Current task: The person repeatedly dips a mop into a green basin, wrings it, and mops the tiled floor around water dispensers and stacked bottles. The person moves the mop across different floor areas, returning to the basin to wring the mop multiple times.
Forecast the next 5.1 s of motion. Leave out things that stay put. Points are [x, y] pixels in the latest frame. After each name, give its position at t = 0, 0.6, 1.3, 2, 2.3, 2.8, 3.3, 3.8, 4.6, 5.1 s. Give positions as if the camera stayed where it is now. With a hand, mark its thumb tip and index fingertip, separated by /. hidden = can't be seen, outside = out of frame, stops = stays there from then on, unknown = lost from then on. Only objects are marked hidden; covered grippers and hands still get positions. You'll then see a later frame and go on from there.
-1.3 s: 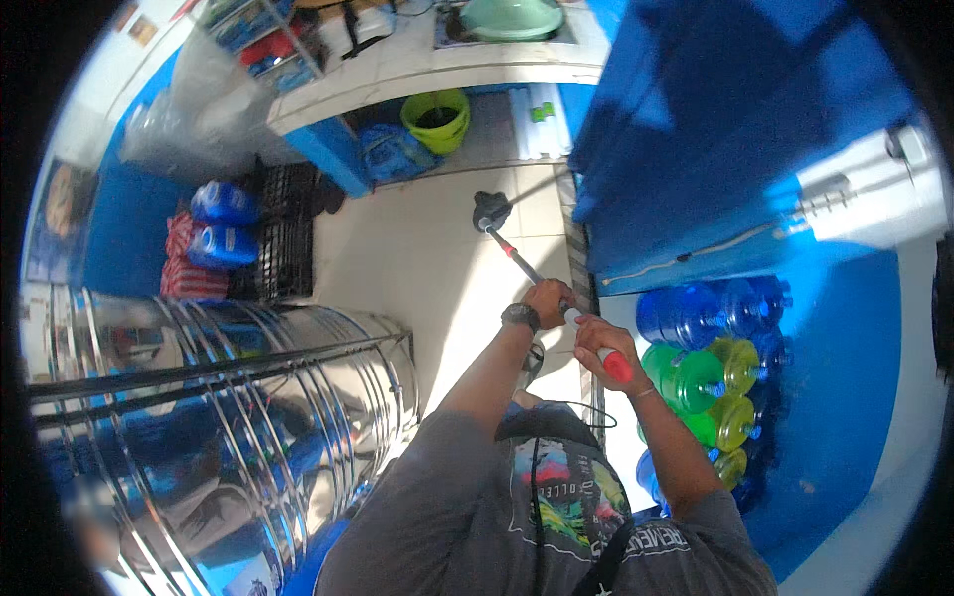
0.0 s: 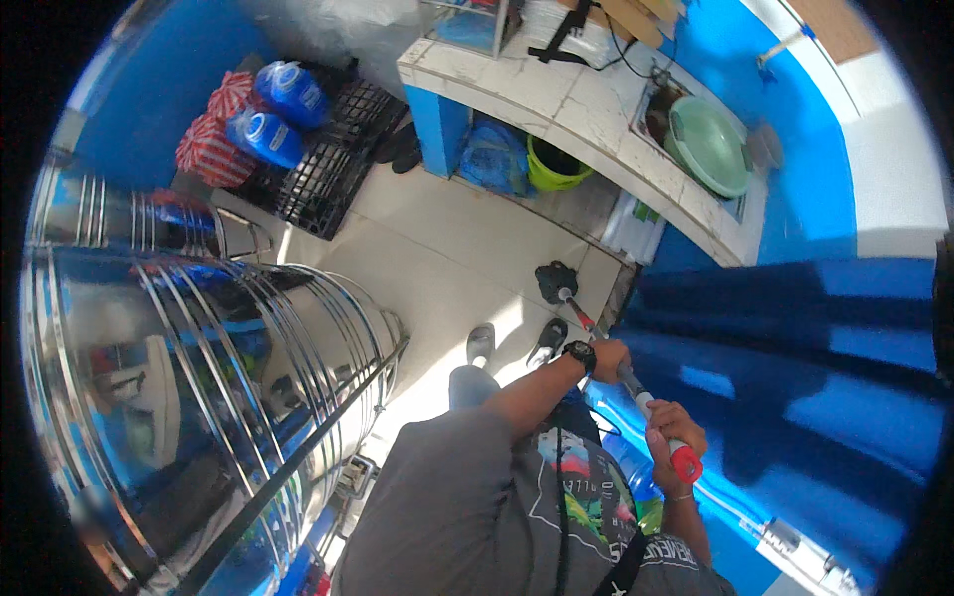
gray and red twist mop: [599, 337] [509, 251] [541, 338] [464, 262] [441, 204] [520, 260] [614, 320] [565, 347] [634, 263] [795, 158]
left hand: [616, 379]/[622, 371] [536, 255]/[530, 262] [543, 327]/[535, 337] [491, 272]/[488, 291] [486, 214]/[484, 230] [558, 247]/[551, 257] [637, 316]/[628, 312] [602, 348]/[592, 350] [705, 275]/[699, 261] [872, 137]/[849, 60]
right hand: [647, 429]/[654, 441] [611, 293]/[623, 289] [637, 352]/[644, 331] [516, 234]/[529, 216] [525, 216]/[540, 192] [634, 290]/[653, 283] [700, 337]/[718, 335] [654, 409]/[677, 403] [758, 297]/[771, 257] [765, 149]/[764, 167]

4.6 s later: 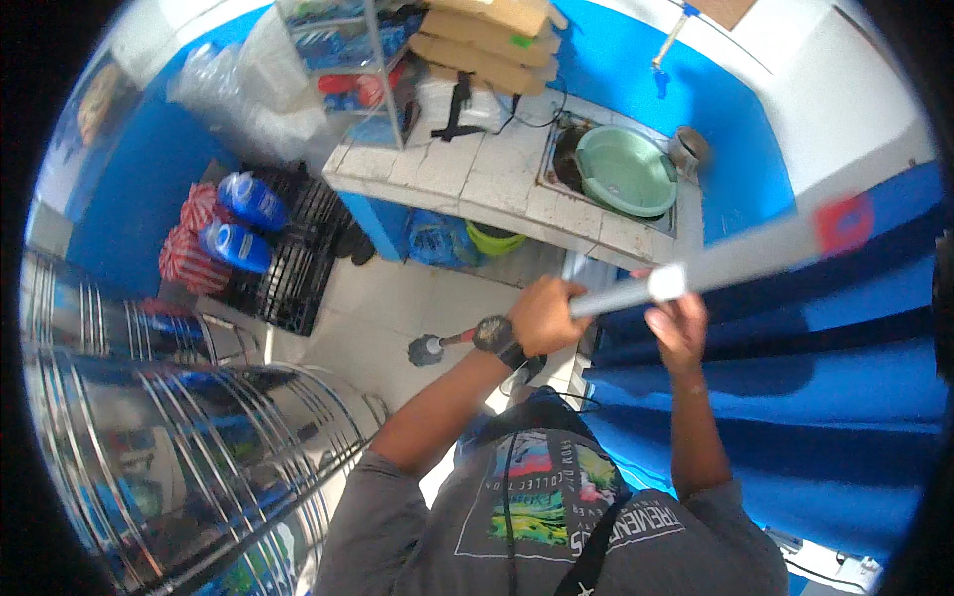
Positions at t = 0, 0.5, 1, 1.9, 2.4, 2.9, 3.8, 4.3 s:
gray and red twist mop: [514, 322] [660, 160] [762, 64] [737, 49] [755, 62] [738, 57] [765, 69] [760, 72]
left hand: [589, 314]/[585, 301] [712, 93]/[675, 20] [726, 148]/[700, 115] [733, 79]/[726, 82] [741, 87]/[746, 86] [729, 88]/[730, 87] [731, 103]/[729, 106] [729, 105]/[731, 105]
right hand: [644, 320]/[656, 274] [613, 169]/[621, 187] outside [726, 30]/[735, 42] [733, 42]/[738, 48] [726, 42]/[733, 43] [751, 41]/[751, 44] [738, 38]/[743, 48]

